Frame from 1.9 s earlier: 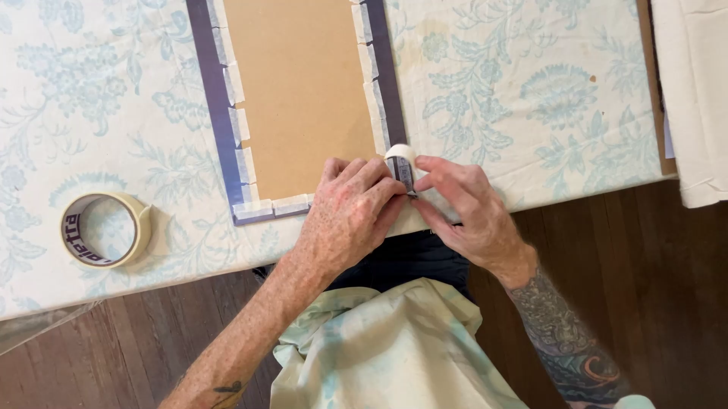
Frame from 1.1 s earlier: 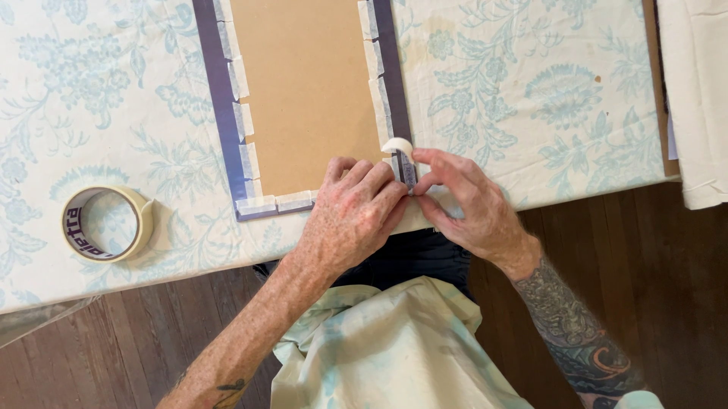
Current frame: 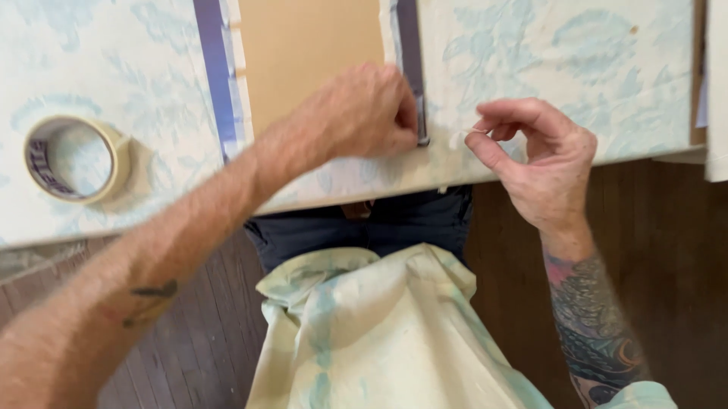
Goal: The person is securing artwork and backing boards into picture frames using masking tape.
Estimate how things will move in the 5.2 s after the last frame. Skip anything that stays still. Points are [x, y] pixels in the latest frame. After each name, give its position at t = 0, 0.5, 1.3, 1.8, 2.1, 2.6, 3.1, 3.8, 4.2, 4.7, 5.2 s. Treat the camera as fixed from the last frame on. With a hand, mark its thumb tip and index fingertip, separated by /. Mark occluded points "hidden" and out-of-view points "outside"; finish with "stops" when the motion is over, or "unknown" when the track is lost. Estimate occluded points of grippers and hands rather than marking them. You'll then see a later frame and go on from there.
tan backing board wrapped in dark paper: [313, 51] [307, 72] [310, 53] [310, 48] [310, 45] [313, 43] [315, 44] [312, 38] [311, 36] [311, 37] [312, 45]
short strip of masking tape: [477, 130] [423, 157] [409, 152] [407, 150] [405, 149] [404, 147] [408, 150] [410, 150] [408, 148] [410, 146] [419, 144]
left hand: [404, 130]/[410, 139] [397, 144]/[401, 136] [402, 144]/[402, 139] [401, 143]/[403, 139] [402, 143]/[403, 138] [405, 141]/[405, 142] [407, 142]/[411, 146] [411, 144]/[413, 146] [409, 143]/[413, 145] [407, 131]/[404, 149] [404, 147]/[406, 148]
right hand: [468, 133]/[481, 108] [418, 159]/[437, 139] [404, 156]/[441, 140] [400, 154]/[436, 139] [397, 153]/[436, 136] [398, 150]/[437, 137] [396, 147]/[437, 132] [414, 159]/[435, 133] [417, 154]/[430, 132] [416, 151]/[424, 129] [421, 155]/[422, 139]

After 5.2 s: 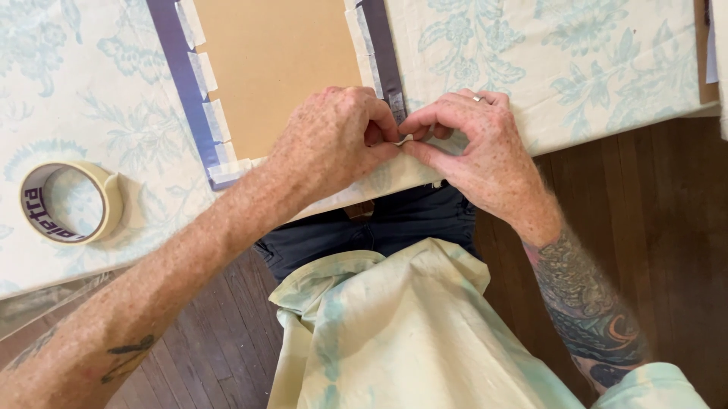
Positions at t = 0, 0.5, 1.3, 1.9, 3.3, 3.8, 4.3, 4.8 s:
left hand: [388, 146]/[390, 147] [365, 150]/[377, 149] [374, 145]/[380, 147] [373, 155]/[384, 135] [378, 139]/[373, 142] stops
right hand: [405, 153]/[403, 137] [403, 149]/[405, 142] [405, 147]/[404, 143] [403, 145]/[404, 141] [408, 146]/[403, 138] [397, 155]/[404, 135] [401, 154]/[415, 148] [403, 148]/[399, 140]

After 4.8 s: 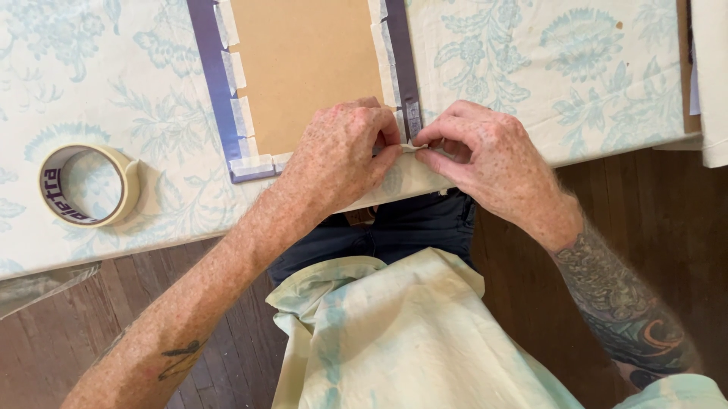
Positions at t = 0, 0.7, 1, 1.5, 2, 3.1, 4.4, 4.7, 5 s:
short strip of masking tape: [411, 148] [405, 146] [407, 142] [404, 141] [404, 142] [405, 132] [406, 146] [407, 145] [408, 138]
left hand: [392, 146]/[390, 151] [393, 145]/[389, 147] [393, 140]/[389, 145] [395, 138]/[388, 144] [388, 136]/[386, 142] [383, 128]/[390, 131] [391, 158]/[363, 160] [395, 150]/[370, 159] [390, 122]/[379, 119]
right hand: [419, 153]/[416, 146] [415, 156]/[410, 143] [417, 148]/[414, 144] [415, 147]/[421, 140] [415, 143]/[422, 142] [421, 132]/[422, 137] [420, 150]/[444, 124] [420, 148]/[443, 126] [431, 133]/[440, 124]

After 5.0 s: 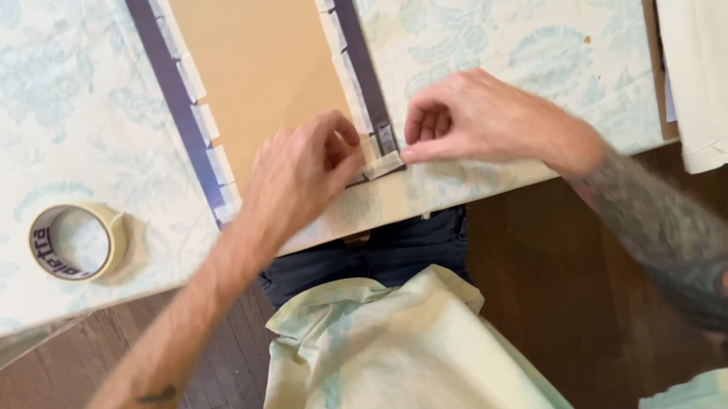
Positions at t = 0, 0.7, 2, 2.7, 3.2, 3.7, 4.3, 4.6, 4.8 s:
tan backing board wrapped in dark paper: [262, 77] [262, 77] [262, 77] [262, 77] [262, 77] [277, 32] outside outside outside
left hand: [363, 153]/[353, 151] [409, 216]/[391, 158] [412, 224]/[377, 159] [309, 220]/[258, 155] [239, 190]/[194, 137] [43, 181]/[7, 113] outside [170, 36]/outside [181, 40]/outside
right hand: [406, 160]/[415, 149] [428, 162]/[400, 144] [418, 183]/[377, 147] [441, 173]/[432, 125] [416, 134]/[400, 95] [391, 93]/[385, 73] unknown

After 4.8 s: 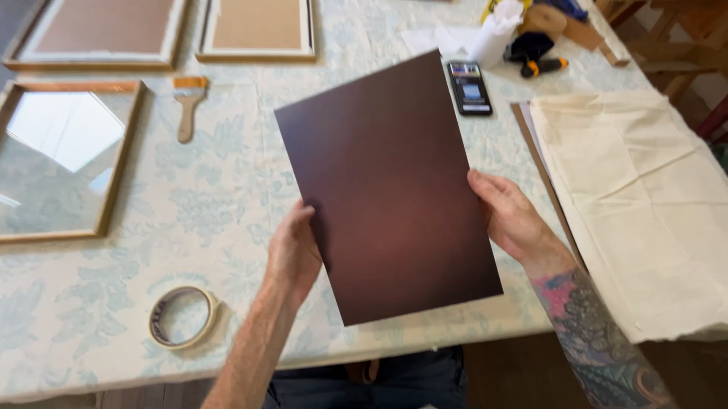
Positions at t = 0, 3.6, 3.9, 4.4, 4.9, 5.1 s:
tan backing board wrapped in dark paper: [392, 193] hidden hidden hidden [545, 147] [446, 182]
wooden picture frame with glass: [55, 157] [76, 164] [134, 208] [335, 260] [371, 255] [371, 255]
left hand: [315, 208]/[325, 190] [92, 244]/[99, 244] [200, 267]/[209, 268] [438, 239]/[442, 236] [377, 300]/[353, 243] [308, 340]/[255, 262]

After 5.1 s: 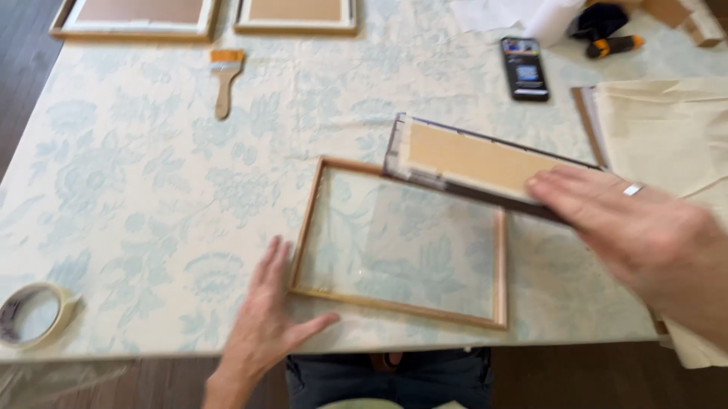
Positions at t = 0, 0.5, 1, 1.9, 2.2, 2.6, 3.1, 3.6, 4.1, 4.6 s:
tan backing board wrapped in dark paper: [500, 168] [438, 237] [427, 233] [420, 239] [417, 238] [415, 239] [417, 239] [417, 239] [410, 244] [410, 244]
wooden picture frame with glass: [400, 242] [430, 236] [420, 235] [418, 236] stops
left hand: [336, 322]/[285, 240] [369, 320]/[304, 260] [361, 329]/[298, 259] [350, 323]/[311, 264] [342, 317]/[313, 265] [330, 319]/[321, 293] [325, 307]/[321, 293] [329, 310]/[326, 292] [326, 318]/[325, 299] [331, 303]/[332, 267]
right hand: [573, 222]/[536, 186] [467, 289]/[433, 267] [448, 281]/[418, 263] [419, 309]/[411, 268] [416, 313]/[408, 277] [431, 327]/[423, 291] [437, 317]/[432, 298] [436, 317]/[429, 298] [507, 331]/[511, 297] [510, 309]/[511, 276]

